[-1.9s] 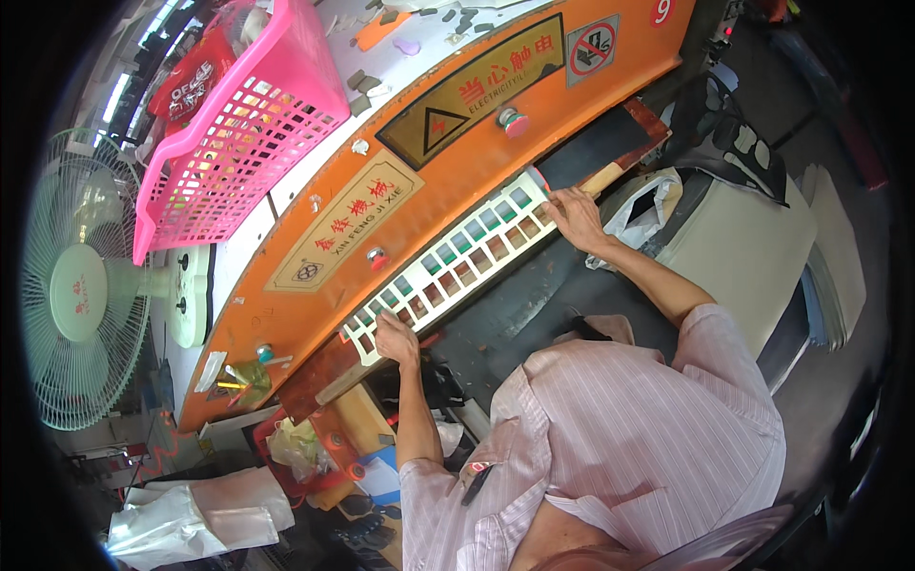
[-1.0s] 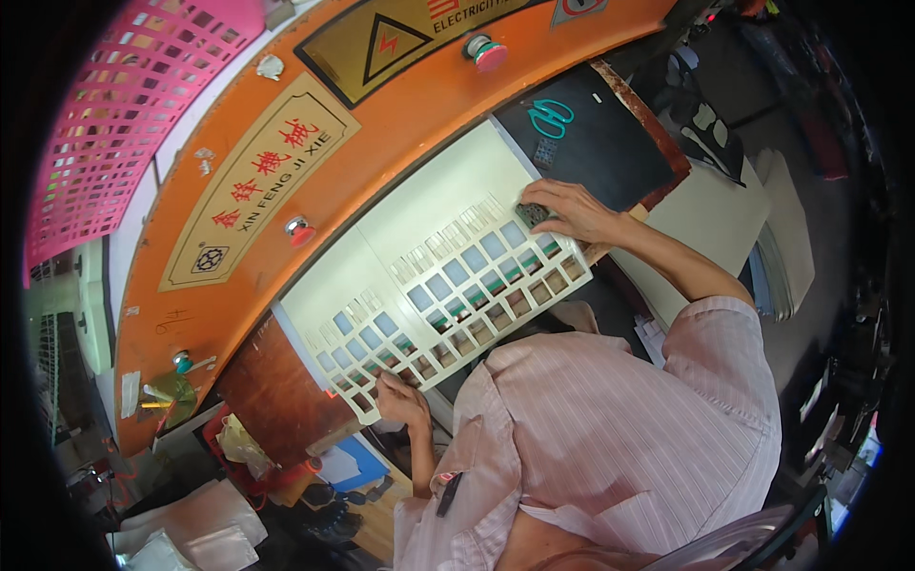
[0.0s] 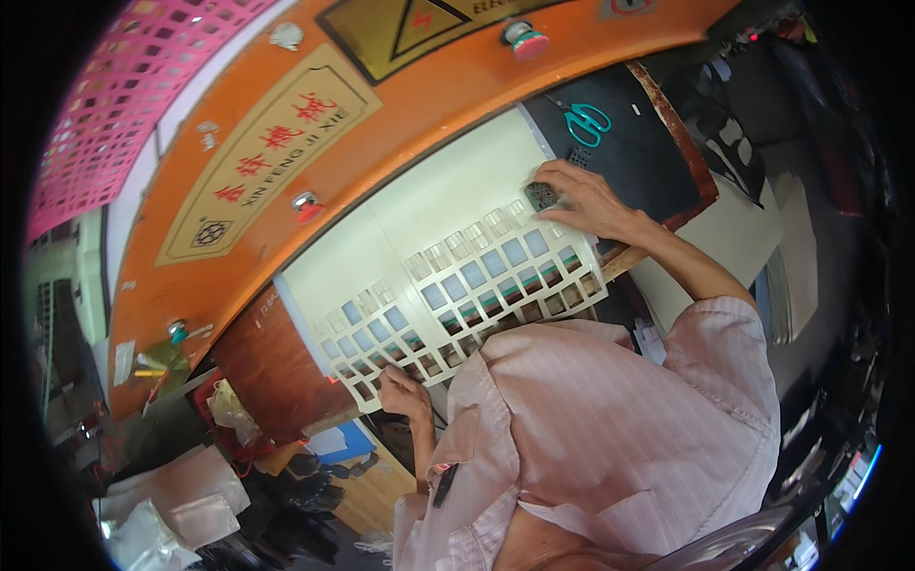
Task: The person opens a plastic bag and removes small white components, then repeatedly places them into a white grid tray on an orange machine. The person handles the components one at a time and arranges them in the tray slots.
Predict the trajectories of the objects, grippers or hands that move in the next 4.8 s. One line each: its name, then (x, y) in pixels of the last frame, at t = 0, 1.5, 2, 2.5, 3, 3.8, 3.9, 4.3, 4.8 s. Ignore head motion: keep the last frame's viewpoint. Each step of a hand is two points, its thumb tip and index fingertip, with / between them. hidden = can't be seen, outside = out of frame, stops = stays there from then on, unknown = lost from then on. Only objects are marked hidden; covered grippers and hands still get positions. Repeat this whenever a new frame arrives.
small dark cutting die block: (540, 196) hidden (546, 179) (529, 167) (363, 250) (314, 299) (313, 298) (306, 297) (298, 296)
white sheet with grid cutouts: (436, 257) (421, 248) (428, 269) (421, 246) (412, 260) (397, 265) (397, 265) (397, 265) (431, 286)
reddish-brown wooden sliding board: (272, 368) (278, 387) (271, 365) stops
left hand: (388, 367)/(401, 374) (370, 327)/(372, 326) (394, 350)/(400, 352) (400, 378)/(412, 383) (410, 369)/(416, 374) (367, 391)/(375, 390) (360, 386)/(371, 392) (311, 374)/(302, 371) (355, 367)/(349, 364)
right hand: (547, 209)/(541, 180) (581, 225)/(582, 219) (568, 199)/(575, 170) (533, 175)/(528, 161) (372, 268)/(362, 236) (335, 304)/(317, 283) (333, 300)/(313, 281) (327, 296)/(310, 272) (541, 163)/(537, 160)

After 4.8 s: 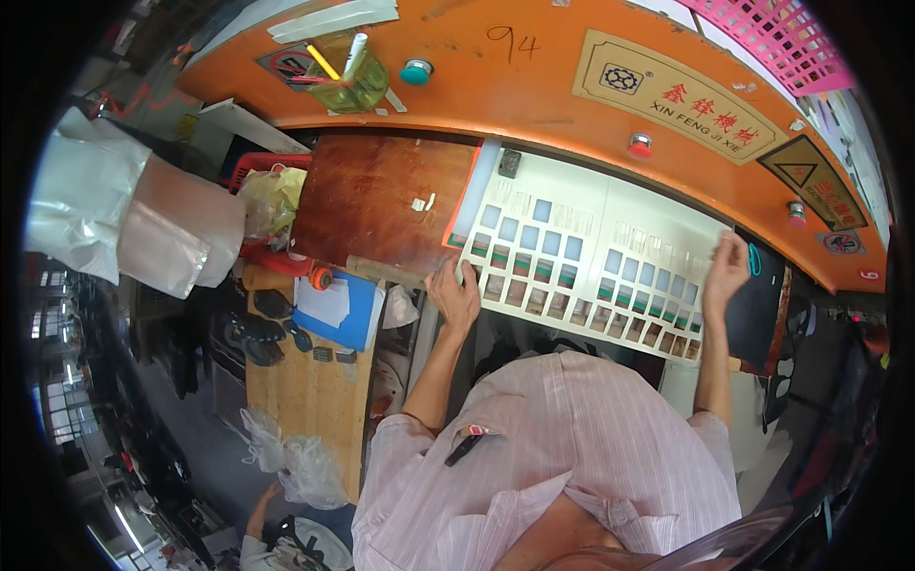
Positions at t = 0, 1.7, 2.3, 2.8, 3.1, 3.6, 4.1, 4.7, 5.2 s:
small dark cutting die block: (509, 163) (509, 163) (509, 161) (536, 143) (527, 175) (533, 165) stops
white sheet with grid cutouts: (593, 254) (602, 250) (597, 225) (596, 219) (596, 219) (602, 235) (600, 257) (611, 250) (617, 244)
left hand: (466, 263)/(459, 257) (486, 247)/(480, 253) (471, 268)/(467, 269) (466, 278)/(462, 280) (465, 278)/(461, 279) (469, 259)/(464, 261) (481, 237)/(475, 241) (483, 232)/(478, 235) (488, 252)/(477, 239)
right hand: (723, 237)/(720, 234) (556, 245)/(559, 241) (512, 195)/(528, 160) (529, 165)/(538, 150) (527, 201)/(531, 170) (549, 195)/(562, 163) (791, 258)/(792, 249) (726, 314)/(724, 316) (735, 306)/(745, 306)

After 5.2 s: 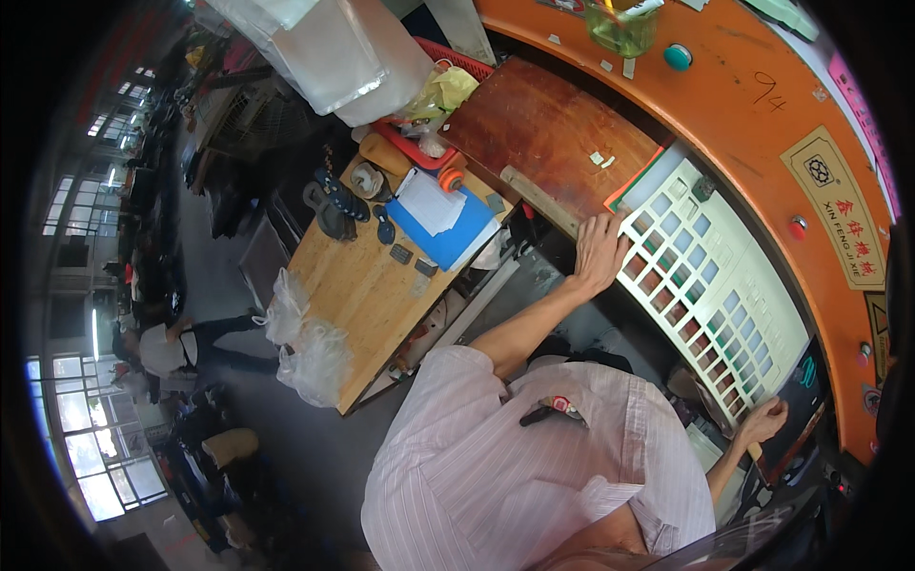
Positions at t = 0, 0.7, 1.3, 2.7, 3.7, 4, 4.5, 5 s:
small dark cutting die block: (702, 188) (691, 189) (703, 204) hidden (706, 199) (701, 203) (734, 209) (741, 208)
white sheet with grid cutouts: (718, 285) (721, 264) (720, 265) (695, 288) (715, 272) (728, 262) (728, 258) (734, 268)
reddish-brown wooden sliding board: (550, 140) (584, 120) (584, 120) (545, 143) (556, 132) (559, 125) (559, 125) (558, 117)
left hand: (626, 237)/(622, 220) (620, 292)/(616, 285) (619, 293)/(616, 285) (643, 262)/(638, 252) (640, 276)/(629, 270) (624, 281)/(619, 278) (617, 288)/(612, 283) (628, 270)/(623, 268)
right hand: (778, 392)/(783, 397) (674, 202)/(685, 184) (688, 221)/(701, 198) (764, 401)/(756, 402) (755, 288)/(770, 279) (685, 213)/(703, 192) (714, 221)/(727, 202) (764, 247)/(773, 239)

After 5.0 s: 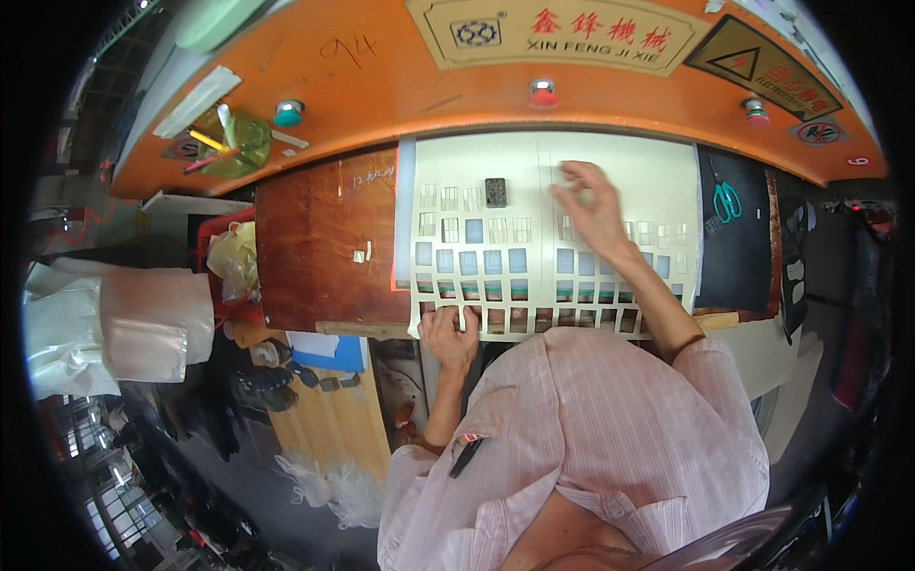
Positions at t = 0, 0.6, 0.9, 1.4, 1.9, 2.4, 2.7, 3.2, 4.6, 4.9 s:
small dark cutting die block: (495, 191) (495, 191) (495, 191) (495, 191) (495, 191) (519, 186) (515, 206) (522, 194) stops
white sheet with grid cutouts: (546, 233) (557, 254) (561, 259) (562, 259) (542, 232) (531, 247) (536, 248) (544, 235) (555, 256) (545, 237)
reddish-brown wooden sliding board: (326, 243) (319, 245) (319, 248) (320, 272) (329, 243) (338, 234) (338, 234) (327, 252) (337, 281) (331, 248)
left hand: (466, 310)/(460, 312) (458, 291)/(451, 293) (457, 289)/(447, 295) (463, 291)/(452, 296) (463, 314)/(456, 324) (463, 339)/(456, 343) (461, 333)/(456, 337) (459, 303)/(453, 309) (457, 292)/(448, 305) (458, 311)/(452, 322)
right hand: (559, 189)/(565, 169) (776, 259)/(770, 248) (736, 305)/(731, 300) (712, 309)/(705, 305) (507, 218)/(517, 181) (514, 214)/(517, 180) (509, 230)/(509, 199) (592, 193)/(599, 174) (704, 298)/(697, 299) (583, 218)/(596, 191)

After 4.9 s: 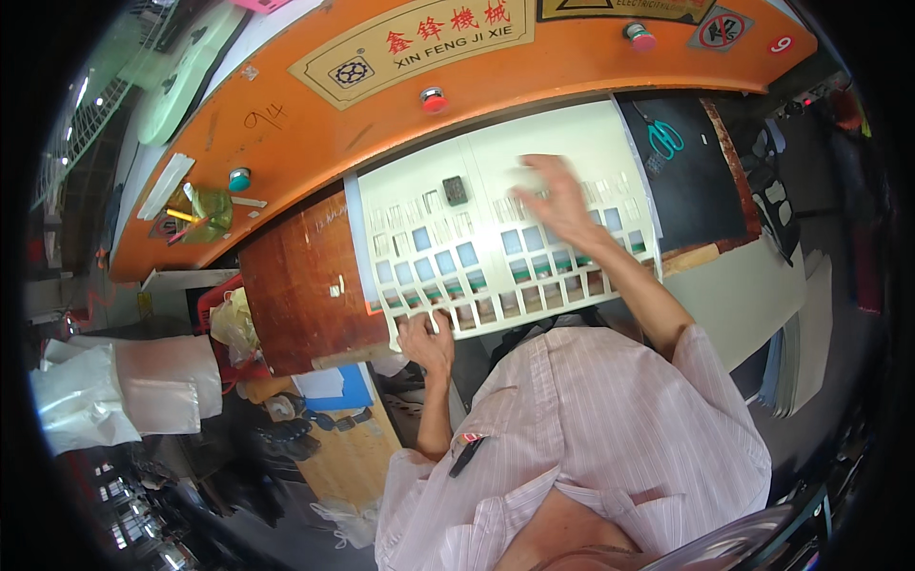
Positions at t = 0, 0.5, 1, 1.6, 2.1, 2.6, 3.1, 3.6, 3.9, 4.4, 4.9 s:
small dark cutting die block: (455, 190) (466, 161) (490, 187) (499, 178) (499, 178) (499, 178) (499, 178) (503, 145) (510, 188) (515, 177) (515, 177)
white sheet with grid cutouts: (500, 221) (492, 231) (494, 230) (504, 228) (507, 225) (511, 240) (501, 224) (492, 231) (491, 234) (493, 220) (507, 225)
reddish-brown wooden sliding board: (303, 285) (308, 269) (308, 269) (304, 295) (300, 299) (306, 318) (305, 290) (308, 278) (308, 278) (301, 291) (300, 296)
left hand: (435, 313)/(433, 325) (442, 342)/(438, 344) (440, 334)/(436, 339) (429, 302)/(425, 314) (421, 286)/(416, 298) (424, 285)/(419, 298) (433, 311)/(431, 325) (440, 340)/(436, 347) (439, 341)/(436, 348) (430, 313)/(427, 323) (420, 288)/(415, 300)
right hand: (524, 193)/(530, 163) (465, 174)/(468, 164) (490, 212)/(484, 181) (619, 131)/(620, 125) (687, 215)/(685, 210) (663, 230)/(657, 231) (554, 188)/(566, 157) (503, 169)/(505, 156) (514, 215)/(506, 181) (573, 152)/(575, 142) (685, 181)/(681, 177)

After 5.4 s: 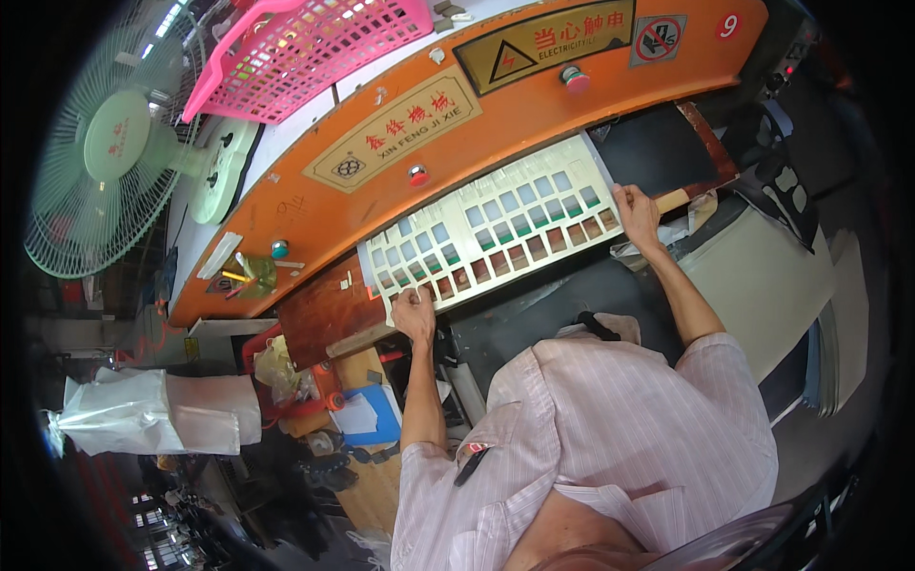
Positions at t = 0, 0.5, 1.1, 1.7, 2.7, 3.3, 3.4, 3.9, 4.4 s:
small dark cutting die block: (474, 173) (474, 173) (479, 159) (492, 177) hidden (492, 166) (492, 166) (496, 179) (508, 173)
white sheet with grid cutouts: (486, 226) (488, 230) (482, 245) (483, 238) (487, 224) (484, 225) (487, 228) (484, 235) (483, 244)
reddish-brown wooden sliding board: (326, 317) (327, 303) (328, 291) (328, 291) (322, 314) (323, 308) (326, 312) (327, 301) (327, 301)
left hand: (421, 288)/(419, 300) (431, 304)/(431, 318) (439, 333)/(436, 340) (437, 331)/(434, 338) (420, 290)/(418, 303) (428, 299)/(428, 312) (430, 306)/(430, 319) (437, 330)/(435, 337) (438, 336)/(434, 345)
right hand: (615, 188)/(621, 197) (589, 168)/(599, 157) (481, 171)/(484, 164) (495, 194)/(486, 171) (612, 173)/(618, 174) (614, 189)/(617, 190) (607, 177)/(619, 167) (499, 190)/(494, 176) (513, 188)/(503, 165)

